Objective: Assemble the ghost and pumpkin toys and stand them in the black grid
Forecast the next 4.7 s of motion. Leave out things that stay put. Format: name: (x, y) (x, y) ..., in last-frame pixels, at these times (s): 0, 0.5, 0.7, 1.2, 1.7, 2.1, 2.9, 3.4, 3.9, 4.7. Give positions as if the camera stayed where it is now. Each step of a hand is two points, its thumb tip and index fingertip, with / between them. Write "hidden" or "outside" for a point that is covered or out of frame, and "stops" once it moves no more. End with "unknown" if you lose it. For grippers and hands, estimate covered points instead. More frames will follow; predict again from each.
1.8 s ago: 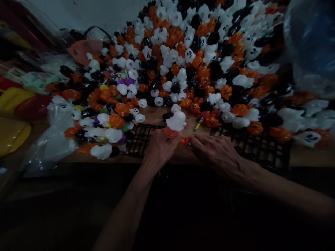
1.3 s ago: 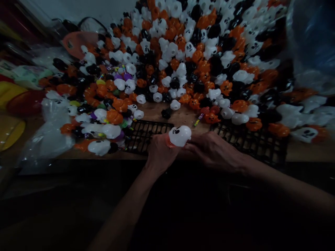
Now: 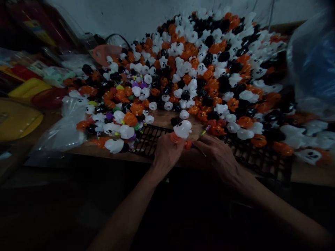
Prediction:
white ghost toy with orange collar: (182, 131) (158, 164) (124, 179) (132, 171) (129, 170) (121, 193) (134, 170) (130, 171) (135, 168) (134, 172)
orange pumpkin toy: (188, 145) (177, 149) (146, 143) (139, 147) (140, 147) (135, 151) stops
left hand: (184, 136)/(182, 143) (158, 152)/(161, 141) (130, 168)/(137, 166) (137, 166)/(138, 159) (135, 165)/(139, 159) (131, 168)/(129, 160) (139, 160)/(134, 153) (139, 161)/(137, 160) (143, 158)/(143, 164) (130, 158)/(128, 146)
right hand: (197, 149)/(196, 152) (182, 161)/(178, 162) (151, 154)/(152, 157) (141, 153)/(141, 154) (141, 154)/(143, 154) (141, 154)/(140, 156) (143, 156)/(142, 158) (141, 156)/(142, 158) (145, 156)/(145, 160) (143, 156)/(138, 159)

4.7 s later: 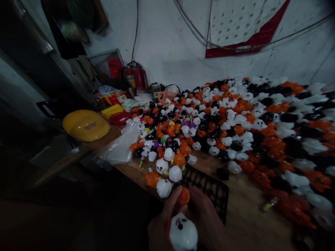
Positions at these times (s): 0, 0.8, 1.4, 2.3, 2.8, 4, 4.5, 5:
white ghost toy with orange collar: (183, 233) (161, 234) (214, 195) hidden hidden (181, 190) stops
orange pumpkin toy: (183, 196) (176, 194) stops
orange pumpkin toy with yellow-tipped stick: (281, 198) (281, 198) (281, 198) (281, 198) (281, 198) (281, 198) (281, 198) (250, 195)
left hand: (180, 208)/(178, 189) outside/(184, 243) outside/(201, 249) (180, 196)/(180, 177) (174, 195)/(180, 172) (182, 183)/(183, 178) (184, 184)/(185, 177) (181, 182)/(182, 179)
right hand: (185, 207)/(180, 208) (202, 208)/(194, 200) (225, 213)/(220, 195) (188, 187)/(180, 184) (184, 188)/(182, 186) (262, 173)/(265, 182) (308, 177)/(301, 182) (272, 205)/(261, 195)

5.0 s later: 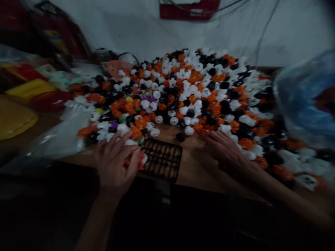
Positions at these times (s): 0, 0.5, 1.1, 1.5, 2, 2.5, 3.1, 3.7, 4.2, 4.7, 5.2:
orange pumpkin toy with yellow-tipped stick: (194, 147) (174, 152) hidden hidden hidden hidden (189, 153) stops
white ghost toy with purple collar: hidden hidden hidden hidden hidden (82, 111) (154, 133) (153, 136) (157, 122) (160, 127) (156, 135)
left hand: (137, 152)/(138, 150) (135, 151)/(139, 149) (135, 154)/(137, 151) (135, 152)/(134, 149) (131, 157)/(131, 151) (132, 153)/(132, 154) (131, 154)/(137, 151) (133, 156)/(137, 153) (132, 157)/(135, 156) (137, 161)/(134, 157) (139, 161)/(137, 148)
right hand: (207, 148)/(202, 144) (179, 149)/(179, 147) (172, 135)/(172, 139) (156, 130)/(154, 129) (106, 122)/(109, 124) (100, 119)/(106, 120) (154, 148)/(153, 145) (154, 147)/(149, 143) (155, 139)/(153, 134) (154, 140)/(152, 136) (150, 149)/(145, 146)

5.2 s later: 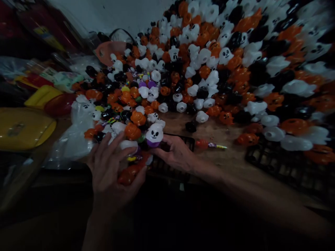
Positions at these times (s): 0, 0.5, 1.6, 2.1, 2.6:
white ghost toy with purple collar: (155, 135) (154, 139) (144, 153) (135, 160) (135, 160)
left hand: (143, 163)/(137, 150) (143, 162)/(138, 157) (148, 158)/(150, 139) (86, 161)/(86, 155) (75, 150)/(83, 145)
right hand: (154, 149)/(148, 145) (156, 150)/(153, 150) (158, 157)/(153, 161) (160, 152)/(155, 153) (108, 133)/(111, 122)

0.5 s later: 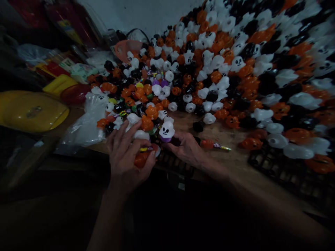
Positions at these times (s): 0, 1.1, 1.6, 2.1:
white ghost toy with purple collar: (167, 130) (155, 143) (147, 148) (147, 148)
left hand: (152, 151)/(149, 147) (159, 148)/(161, 132) (101, 145)/(100, 140) (92, 134)/(97, 131)
right hand: (165, 143)/(162, 142) (165, 151)/(159, 153) (167, 146)/(162, 146) (136, 116)/(136, 109)

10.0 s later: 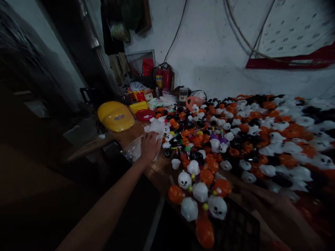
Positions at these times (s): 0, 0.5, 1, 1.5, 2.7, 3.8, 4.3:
black toy with green collar: hidden (178, 138) (171, 130) (244, 175) (255, 189) (285, 207) (286, 211)
left hand: (159, 140)/(160, 135) (179, 141)/(178, 135) (176, 133)/(174, 131) (264, 192)/(239, 188) (222, 200)/(217, 185) unknown
right hand: (245, 191)/(235, 186) (276, 201)/(262, 195) unknown

